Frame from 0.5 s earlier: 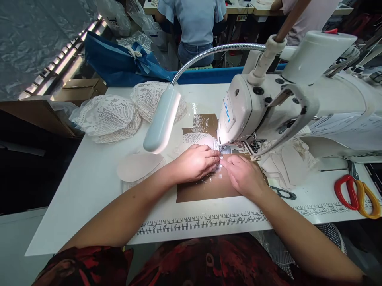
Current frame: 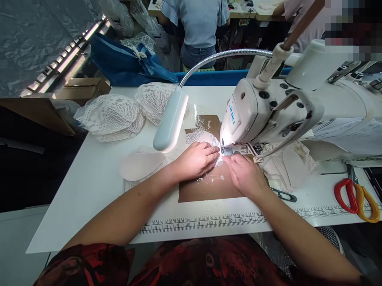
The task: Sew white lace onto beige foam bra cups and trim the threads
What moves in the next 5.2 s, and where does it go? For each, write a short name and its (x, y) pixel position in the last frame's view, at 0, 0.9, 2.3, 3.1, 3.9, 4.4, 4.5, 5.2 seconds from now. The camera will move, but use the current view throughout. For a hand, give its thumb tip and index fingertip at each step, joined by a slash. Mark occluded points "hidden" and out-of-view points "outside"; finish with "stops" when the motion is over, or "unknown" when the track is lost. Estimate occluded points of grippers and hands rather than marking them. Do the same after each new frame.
beige foam bra cup with white lace: (204, 146) (201, 140) (181, 138) stops
beige foam bra cup with white lace: (141, 166) (141, 166) (193, 241) (218, 177) (217, 182) (212, 177) (210, 175) (209, 173)
left hand: (216, 162)/(220, 156) (213, 155)/(217, 151) (196, 214)/(196, 202) (213, 158)/(210, 163) (221, 173)/(221, 165) (217, 166)/(222, 155) (216, 163)/(221, 154) (218, 172)/(218, 167)
right hand: (234, 166)/(222, 157) (232, 166)/(221, 158) (236, 168)/(228, 163) (227, 177)/(224, 173) (227, 172)/(225, 161) (225, 168)/(222, 157) (225, 168)/(222, 156) (235, 163)/(226, 157)

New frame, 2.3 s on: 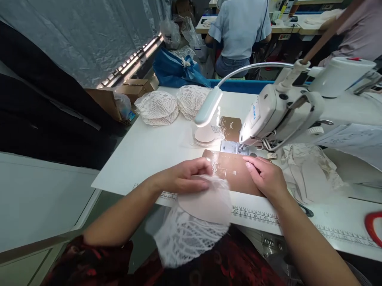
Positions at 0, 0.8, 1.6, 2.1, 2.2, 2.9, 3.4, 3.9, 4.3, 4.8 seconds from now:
beige foam bra cup with white lace: (202, 207) (231, 170) (230, 175) (225, 170) (224, 169) (223, 166) (222, 164) stops
left hand: (209, 184)/(210, 178) (230, 151)/(226, 156) (235, 167)/(235, 161) (232, 159)/(238, 152) (231, 157)/(238, 152) (232, 165)/(232, 162) (230, 159)/(229, 160) (227, 158)/(232, 160) (226, 157)/(231, 158) (226, 162)/(237, 162)
right hand: (250, 164)/(242, 159) (239, 171)/(237, 168) (240, 168)/(240, 158) (239, 164)/(238, 155) (239, 164)/(238, 154) (249, 161)/(242, 155) (247, 168)/(236, 166) (248, 165)/(236, 161) (247, 165)/(236, 162) (249, 163)/(238, 157)

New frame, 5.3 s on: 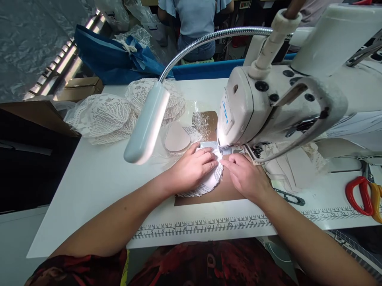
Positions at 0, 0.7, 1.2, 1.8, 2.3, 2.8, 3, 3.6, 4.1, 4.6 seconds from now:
beige foam bra cup with white lace: (204, 171) (204, 169) (204, 167) (205, 167) (205, 162) (203, 157) (202, 155) (201, 154) (202, 155) (201, 151)
left hand: (212, 169)/(220, 164) (212, 164)/(217, 160) (214, 172)/(222, 165) (213, 169)/(221, 159) (211, 165)/(222, 158) (212, 159)/(218, 151) (211, 162)/(216, 152) (210, 170)/(219, 164) (214, 170)/(220, 158) (218, 169)/(220, 154)
right hand: (234, 168)/(220, 161) (222, 177)/(218, 175) (225, 174)/(219, 173) (233, 166)/(221, 157) (233, 166)/(221, 158) (231, 164)/(219, 156) (233, 165)/(220, 156) (232, 168)/(220, 163) (234, 166)/(221, 158) (235, 170)/(224, 165)

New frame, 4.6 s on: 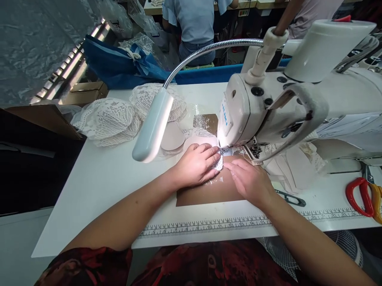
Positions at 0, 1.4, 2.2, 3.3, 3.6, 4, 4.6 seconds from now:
beige foam bra cup with white lace: (202, 153) (199, 144) (204, 165) (203, 158) (201, 155) (201, 151) (198, 147)
left hand: (218, 170)/(220, 155) (213, 160)/(220, 154) (220, 175)/(221, 164) (219, 169)/(223, 161) (214, 168)/(221, 158) (211, 164)/(218, 158) (210, 159)/(212, 148)
right hand: (235, 170)/(224, 166) (235, 166)/(221, 159) (236, 174)/(227, 170) (234, 178)/(224, 175) (234, 176)/(222, 169) (232, 174)/(221, 168) (226, 173)/(219, 163)

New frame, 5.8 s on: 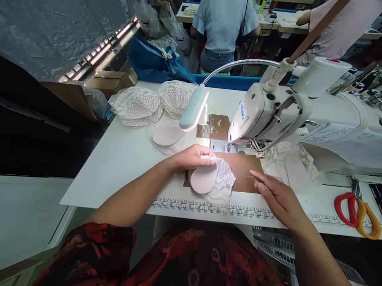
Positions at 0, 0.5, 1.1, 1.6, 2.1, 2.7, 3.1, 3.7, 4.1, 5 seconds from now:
beige foam bra cup with white lace: (207, 177) (203, 182) (205, 186) (213, 184) (211, 185) (209, 182) (213, 181) (219, 171) (219, 168) (214, 164)
small dark thread snips: (263, 183) (229, 167) (223, 169) (238, 170) (240, 173) (234, 169) (233, 168) (236, 164) (233, 165) (231, 165)
left hand: (217, 164)/(215, 165) (215, 167)/(218, 167) (216, 169)/(219, 168) (206, 171)/(210, 163) (207, 169)/(206, 164) (214, 168)/(218, 155) (222, 168)/(224, 154) (220, 150)/(224, 144) (218, 146)/(223, 146) (218, 157)/(226, 152)
right hand: (260, 186)/(250, 172) (222, 171)/(217, 164) (215, 172)/(212, 163) (228, 174)/(228, 176) (230, 178)/(229, 179) (229, 169)/(225, 166) (226, 170)/(223, 168) (232, 165)/(229, 162) (235, 166)/(227, 159) (234, 167)/(227, 156)

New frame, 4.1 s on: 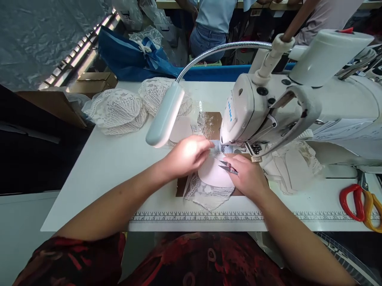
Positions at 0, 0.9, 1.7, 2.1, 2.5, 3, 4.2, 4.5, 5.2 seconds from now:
beige foam bra cup with white lace: (181, 131) (181, 131) (181, 131) (181, 131) (181, 131) (181, 131) (184, 180) (187, 184) (189, 194)
beige foam bra cup with white lace: (213, 175) (207, 170) (207, 169) (206, 166) (206, 164) (207, 160) (233, 210) stops
small dark thread snips: (229, 168) (227, 168) (227, 171) (226, 171) (226, 171) (228, 170) (213, 168) (216, 169) (216, 174)
left hand: (210, 151)/(215, 149) (212, 161)/(221, 154) (219, 167)/(221, 158) (216, 162)/(220, 155) (214, 162)/(221, 158) (213, 161)/(219, 151) (190, 165)/(194, 162) (204, 183)/(206, 173) (207, 181)/(204, 183)
right hand: (232, 169)/(222, 161) (230, 169)/(222, 158) (231, 170)/(222, 159) (231, 170)/(222, 159) (230, 170)/(221, 159) (230, 169)/(220, 159) (201, 172)/(208, 178) (204, 175)/(204, 173) (208, 179)/(207, 174)

